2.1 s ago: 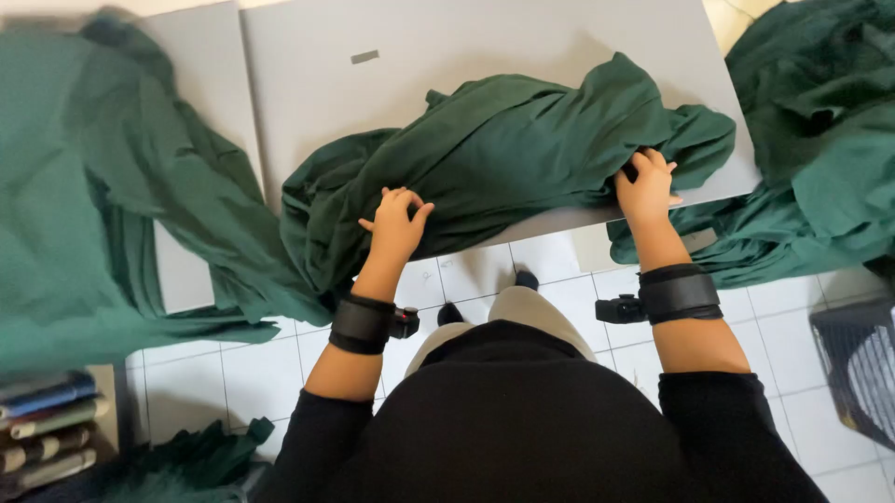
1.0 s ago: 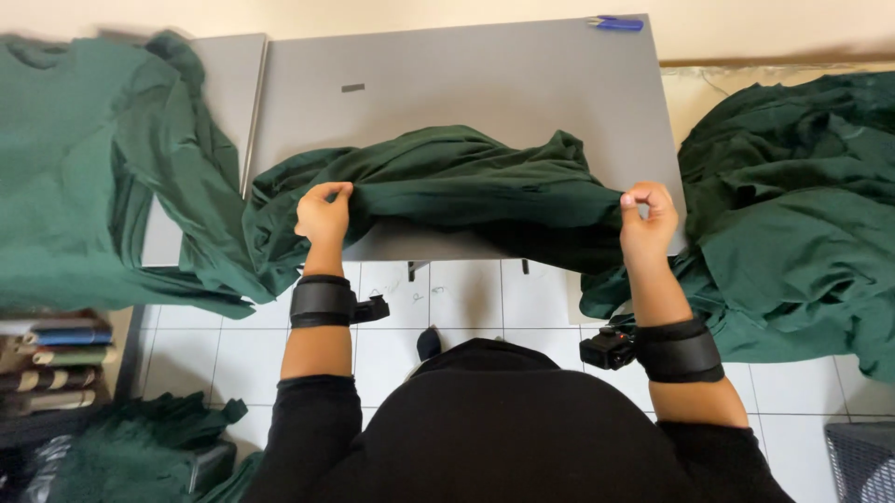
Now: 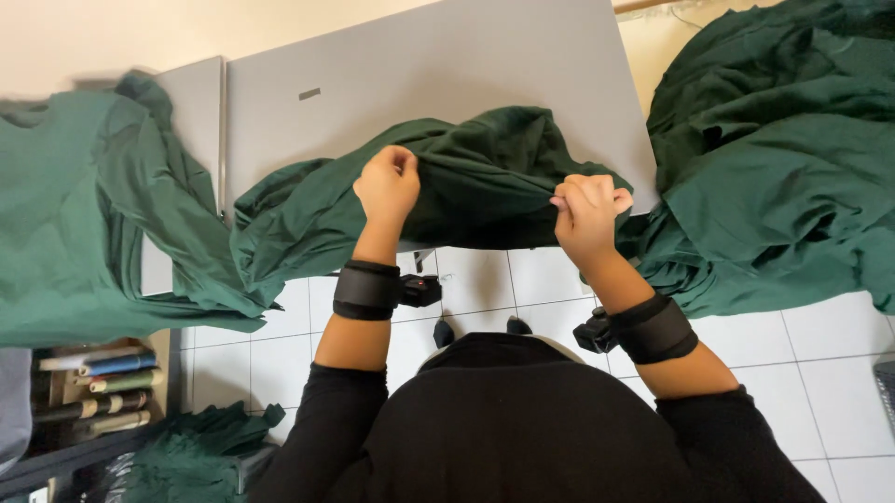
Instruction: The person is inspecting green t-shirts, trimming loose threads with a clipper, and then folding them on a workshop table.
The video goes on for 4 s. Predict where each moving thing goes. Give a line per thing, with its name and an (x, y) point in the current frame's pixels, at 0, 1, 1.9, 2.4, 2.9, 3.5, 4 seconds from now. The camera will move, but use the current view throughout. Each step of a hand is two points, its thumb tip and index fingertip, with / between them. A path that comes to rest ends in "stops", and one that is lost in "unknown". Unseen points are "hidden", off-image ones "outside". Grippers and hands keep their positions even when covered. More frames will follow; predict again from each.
dark green t-shirt: (441, 182) (423, 188) (421, 183) (413, 193) (438, 199) (449, 159) (437, 169)
left hand: (411, 159)/(409, 160) (487, 207)/(486, 210) (489, 194)/(494, 199) (472, 196)/(468, 194) (359, 185)/(358, 181) (266, 173)/(253, 161) (282, 211)/(279, 215)
right hand: (557, 197)/(556, 198) (557, 163)/(558, 167) (518, 208)/(525, 201) (509, 207)/(511, 203) (536, 200)/(539, 196) (746, 145)/(742, 149) (722, 202)/(720, 205)

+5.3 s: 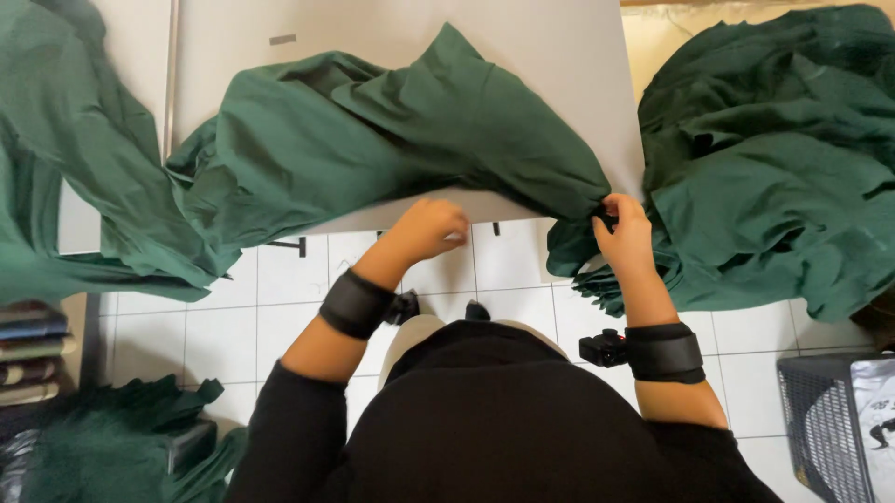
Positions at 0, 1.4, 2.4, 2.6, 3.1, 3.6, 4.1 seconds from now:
dark green t-shirt: (392, 140) (402, 114) (378, 113) (364, 123) (350, 110) (368, 100) (357, 104)
left hand: (460, 246)/(459, 244) (560, 182)/(557, 145) (519, 154)/(522, 150) (500, 141)/(497, 134) (519, 158)/(515, 153) (556, 168)/(564, 147) (562, 167)/(551, 173)
right hand: (593, 215)/(604, 199) (574, 191)/(579, 189) (576, 192)/(580, 190) (581, 196)/(586, 192) (569, 193)/(575, 198) (611, 185)/(610, 191) (612, 179)/(609, 175)

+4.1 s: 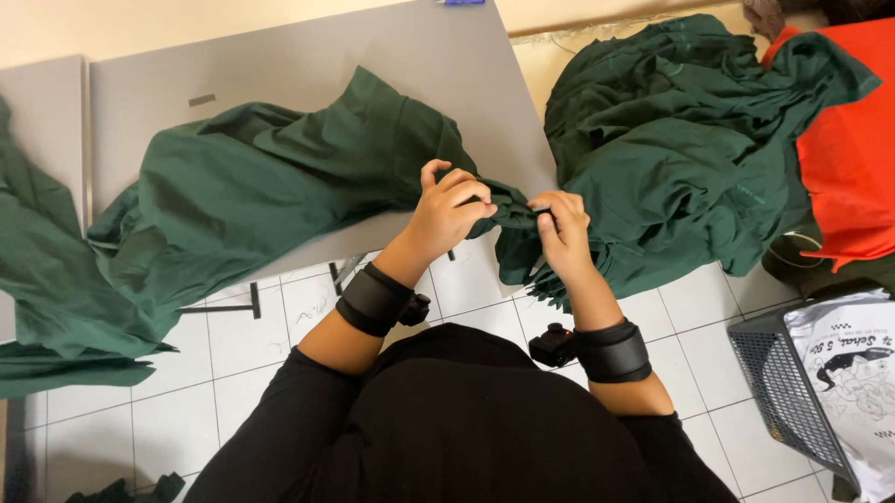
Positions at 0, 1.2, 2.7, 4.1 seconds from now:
left hand: (491, 205)/(483, 212) (504, 218)/(497, 214) (493, 186)/(483, 193) (550, 265)/(547, 249)
right hand: (539, 208)/(536, 204) (546, 220)/(548, 217) (560, 208)/(558, 203) (572, 243)/(579, 242)

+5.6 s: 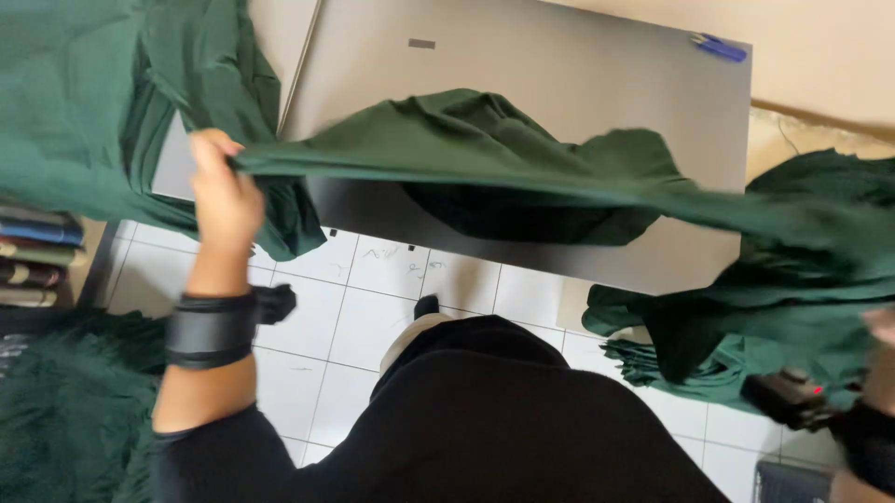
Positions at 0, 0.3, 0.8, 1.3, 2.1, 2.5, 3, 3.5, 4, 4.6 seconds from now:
dark green t-shirt: (503, 168) (522, 187) (537, 164) (529, 104) (526, 104) (503, 132) (502, 149) (499, 149) (490, 157) (478, 158)
left hand: (238, 163)/(235, 148) (228, 122)/(251, 101) (347, 23)/(357, 21) (385, 178)/(362, 132) (367, 120)/(356, 113) (243, 93)/(225, 69) (342, 195)/(329, 166) (345, 199)/(332, 171) (344, 196)/(331, 168) (360, 257)/(362, 226)

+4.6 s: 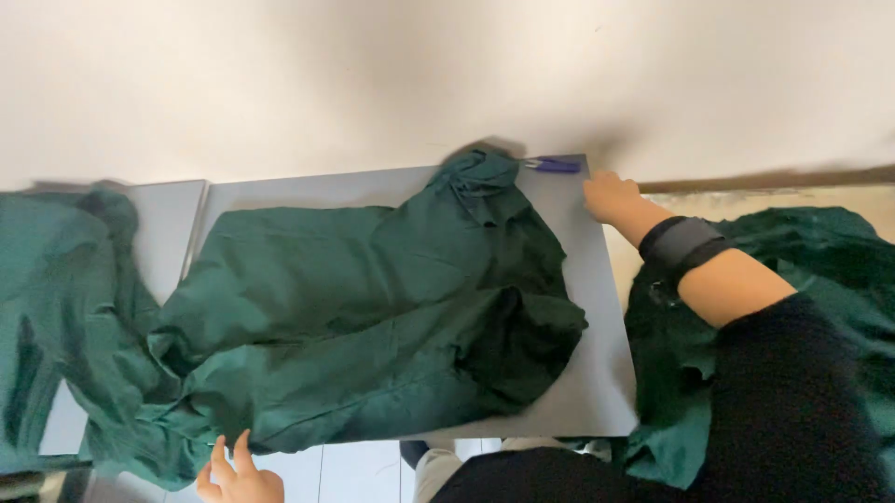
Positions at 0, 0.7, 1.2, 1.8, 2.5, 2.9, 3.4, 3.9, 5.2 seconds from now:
dark green t-shirt: (378, 314) (378, 314) (376, 294) (367, 304) (391, 293) (393, 291) (391, 303) (391, 303) (329, 353)
blue thread clipper: (552, 165) (586, 204) (675, 260) (699, 263) (625, 291) (602, 299) (599, 258) (565, 187) hidden
left hand: (247, 472)/(244, 439) (352, 410)/(357, 387) (570, 324)/(593, 316) (578, 331)/(584, 325) (586, 291)/(590, 282) (587, 290)/(589, 283) (541, 294)/(537, 288) (333, 484)/outside (221, 440)/(224, 428)
right hand: (592, 202)/(589, 191) (588, 216)/(594, 201) (670, 278)/(665, 255) (684, 280)/(683, 259) (616, 309)/(605, 290) (602, 312)/(588, 298) (603, 269)/(597, 257) (568, 195)/(578, 186) (509, 395)/(511, 386)

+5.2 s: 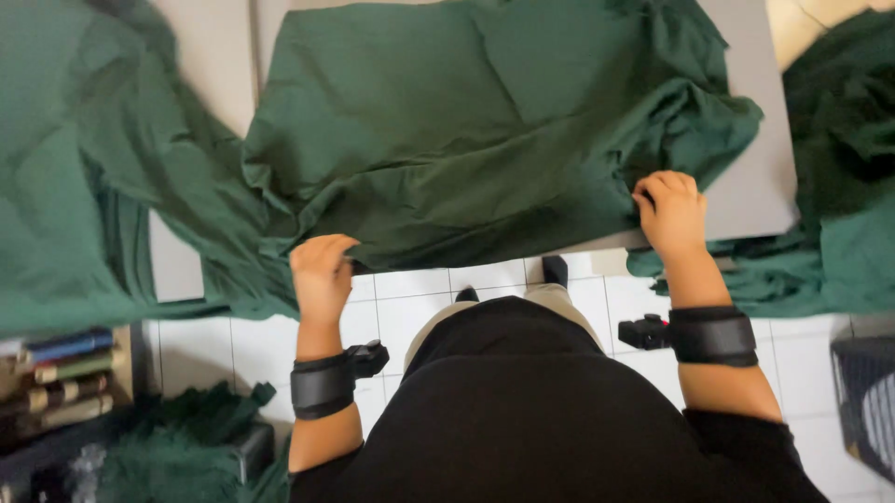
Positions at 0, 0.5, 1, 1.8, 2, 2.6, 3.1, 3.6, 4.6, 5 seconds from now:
dark green t-shirt: (489, 133) (478, 149) (486, 141) (460, 141) (457, 134) (446, 132) (445, 118) (429, 113) (452, 140) (507, 135)
left hand: (346, 261)/(352, 246) (286, 219)/(250, 204) (305, 234)/(293, 231) (213, 207)/(190, 190) (311, 229)/(300, 218) (312, 219)/(307, 219) (291, 204)/(265, 191) (149, 180)/(160, 172) (576, 239)/(590, 241) (653, 204)/(650, 209)
right hand: (635, 200)/(638, 190) (627, 184)/(633, 172) (635, 174)/(634, 170) (711, 194)/(728, 187) (651, 209)/(641, 201) (611, 200)/(630, 210) (615, 196)/(630, 187) (690, 162)/(686, 161) (668, 212)/(675, 207) (658, 207)/(664, 202)

